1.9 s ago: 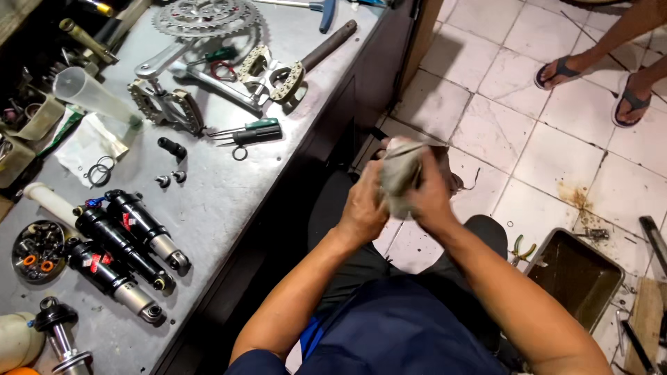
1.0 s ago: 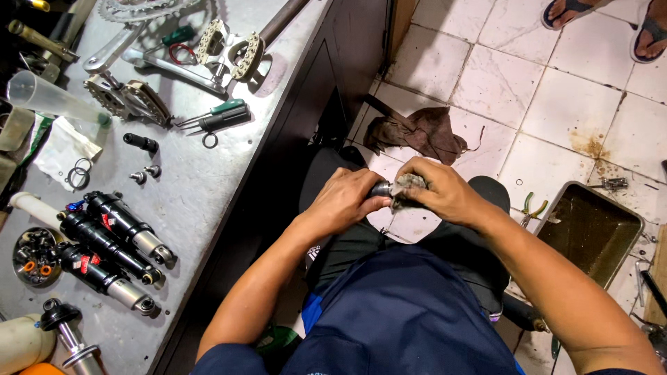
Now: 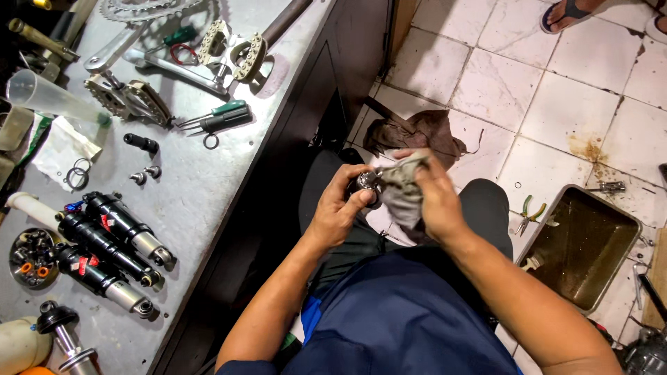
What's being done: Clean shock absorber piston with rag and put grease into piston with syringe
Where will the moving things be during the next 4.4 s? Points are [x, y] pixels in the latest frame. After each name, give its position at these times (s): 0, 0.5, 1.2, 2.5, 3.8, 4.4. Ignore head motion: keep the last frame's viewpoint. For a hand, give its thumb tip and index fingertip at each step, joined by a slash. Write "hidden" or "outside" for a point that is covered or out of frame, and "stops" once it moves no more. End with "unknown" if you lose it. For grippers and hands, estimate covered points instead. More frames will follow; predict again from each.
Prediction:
grey cloth rag: [404, 187] [388, 171] [299, 172] [244, 180] [235, 184] [235, 181]
black and silver metal cylinder with spindle: [367, 182] [363, 169] [203, 200] [191, 200] [215, 184] [213, 186]
left hand: [372, 192]/[371, 171] [373, 177]/[365, 154] [222, 200]/[195, 183] [199, 196]/[186, 181] [214, 192]/[205, 174] [220, 191]/[208, 175]
right hand: [411, 175]/[394, 165] [385, 162]/[374, 148] [287, 170]/[280, 151] [222, 165]/[202, 155] [205, 174]/[205, 165] [203, 169]/[204, 160]

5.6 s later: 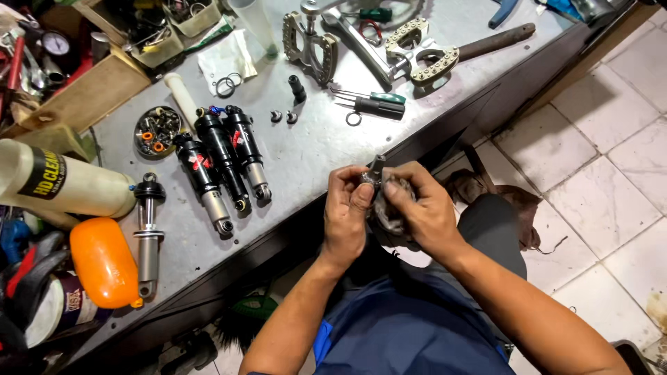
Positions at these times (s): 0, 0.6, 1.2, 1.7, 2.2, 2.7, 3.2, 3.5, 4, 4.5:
grey cloth rag: [392, 208] [415, 236] [451, 242] [408, 239] [416, 224] [427, 203] [446, 206] [435, 202] [412, 211] [454, 176]
black and silver metal cylinder with spindle: [372, 177] [384, 202] [394, 222] [421, 216] [414, 209] [407, 202] [403, 213] [401, 203] [393, 203] [386, 203]
left hand: [368, 186]/[367, 168] [394, 227]/[396, 228] [398, 238]/[395, 214] [421, 231]/[416, 210] [428, 231]/[415, 206] [417, 224]/[408, 203] [414, 224]/[403, 202] [406, 213]/[396, 193] [403, 217]/[402, 217] [374, 192]/[395, 186]
right hand: [396, 181]/[390, 175] [403, 228]/[404, 220] [461, 215]/[431, 224] [407, 216]/[406, 204] [417, 200]/[423, 196] [440, 188]/[441, 185] [475, 203]/[470, 189] [424, 207]/[433, 197] [419, 227]/[413, 212] [489, 166]/[490, 168]

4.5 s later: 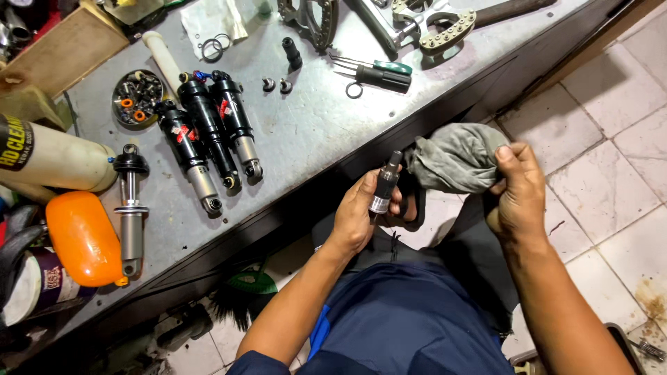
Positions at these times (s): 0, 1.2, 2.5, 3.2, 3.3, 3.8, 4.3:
grey cloth rag: [459, 158] [418, 200] [427, 190] [415, 190] [433, 185] [425, 182] [404, 201]
black and silver metal cylinder with spindle: [385, 185] [390, 182] [380, 204] [372, 163] [367, 169] [328, 135] [331, 139]
left hand: [373, 173]/[395, 167] [387, 192]/[391, 171] [383, 181]/[391, 197] [385, 164]/[394, 153] [391, 171]/[382, 150] [356, 137]/[344, 109] [355, 144]/[344, 118]
right hand: [497, 149]/[498, 151] [408, 188]/[400, 177] [406, 182]/[412, 150] [394, 194]/[409, 191] [424, 176]/[429, 176] [430, 155]/[421, 153] [398, 181]/[392, 187]

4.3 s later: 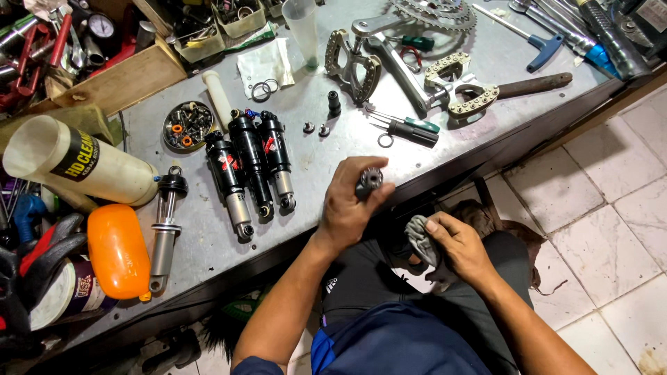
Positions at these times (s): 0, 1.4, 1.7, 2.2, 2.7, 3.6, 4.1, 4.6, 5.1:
grey cloth rag: [425, 245] [430, 193] [432, 195] [434, 195] [430, 198] [430, 192] [432, 192] [433, 187] [427, 262]
black and silver metal cylinder with spindle: [369, 181] [393, 170] [394, 171] [396, 169] [396, 169] [393, 166] [391, 169] [390, 167] [390, 204]
left hand: [391, 188]/[384, 164] [400, 178]/[404, 154] [402, 179]/[403, 154] [400, 180]/[403, 154] [401, 180]/[403, 154] [400, 177]/[401, 152] [400, 176]/[401, 153] [402, 176]/[401, 149] [404, 221]/[400, 184]
right hand: [421, 225]/[413, 229] [415, 172]/[426, 166] [421, 168]/[430, 163] [418, 172]/[424, 160] [415, 171]/[425, 163] [415, 169]/[428, 157] [415, 162]/[426, 156] [431, 143]/[438, 155] [421, 251]/[424, 244]

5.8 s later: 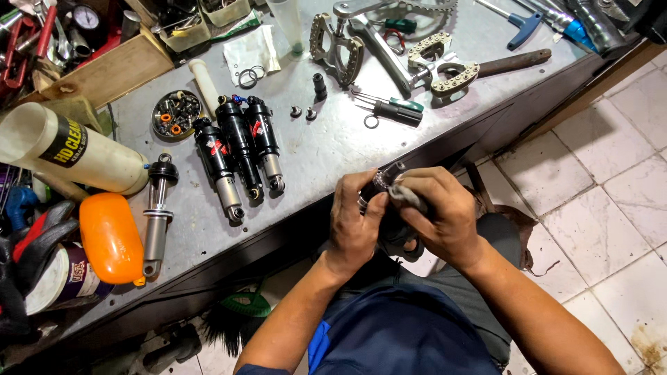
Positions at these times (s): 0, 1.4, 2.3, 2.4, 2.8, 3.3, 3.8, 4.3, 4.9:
grey cloth rag: [410, 200] [425, 196] [437, 203] [464, 193] [402, 185] [404, 224] [410, 211] [426, 261] [416, 200]
black and silver metal cylinder with spindle: [379, 184] [379, 199] [389, 219] [382, 202] [380, 177] [384, 201] [387, 203] [417, 217] [378, 175]
left hand: [383, 194]/[374, 171] [371, 185]/[386, 188] [385, 201]/[395, 202] [378, 192]/[395, 186] [382, 177]/[388, 167] [366, 180]/[400, 181] [389, 190]/[405, 192] [414, 226]/[418, 191] [396, 179]/[381, 156]
right hand: [396, 198]/[398, 183] [434, 178]/[438, 187] [453, 168]/[449, 169] [501, 153]/[495, 159] [391, 214]/[392, 202] [411, 193]/[411, 195] [394, 224]/[405, 193] [434, 205]/[421, 219] [442, 160]/[429, 170]

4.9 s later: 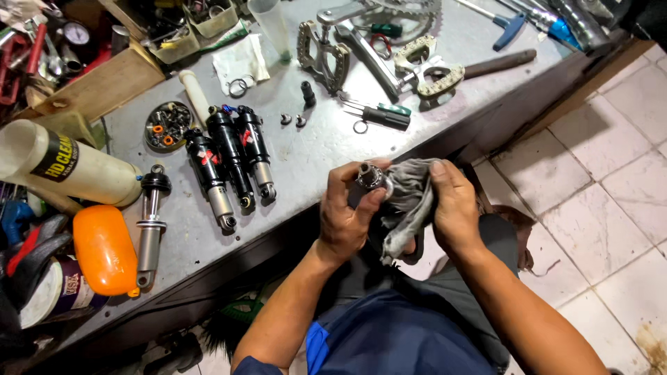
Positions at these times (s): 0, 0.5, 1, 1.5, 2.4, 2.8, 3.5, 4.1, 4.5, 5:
grey cloth rag: [409, 203] [371, 142] [356, 142] [437, 217] [474, 245] [473, 242] [471, 244] [477, 196] [472, 140] [462, 23]
black and silver metal cylinder with spindle: [368, 179] [337, 142] [338, 147] [329, 144] [320, 144] [321, 145] [323, 143] [315, 142] [317, 142] [331, 145]
left hand: [385, 183]/[370, 160] [348, 151]/[334, 126] [348, 154]/[337, 130] [339, 151]/[330, 128] [329, 150]/[319, 130] [319, 145]/[317, 130] [324, 146]/[318, 130] [301, 138]/[306, 135] [302, 137]/[308, 132] [323, 142]/[316, 133]
right hand: [433, 163]/[421, 173] [375, 148]/[375, 125] [353, 160]/[347, 151] [454, 191]/[458, 201] [493, 224]/[493, 235] [493, 221]/[493, 235] [494, 221]/[496, 242] [508, 168]/[501, 184] unknown

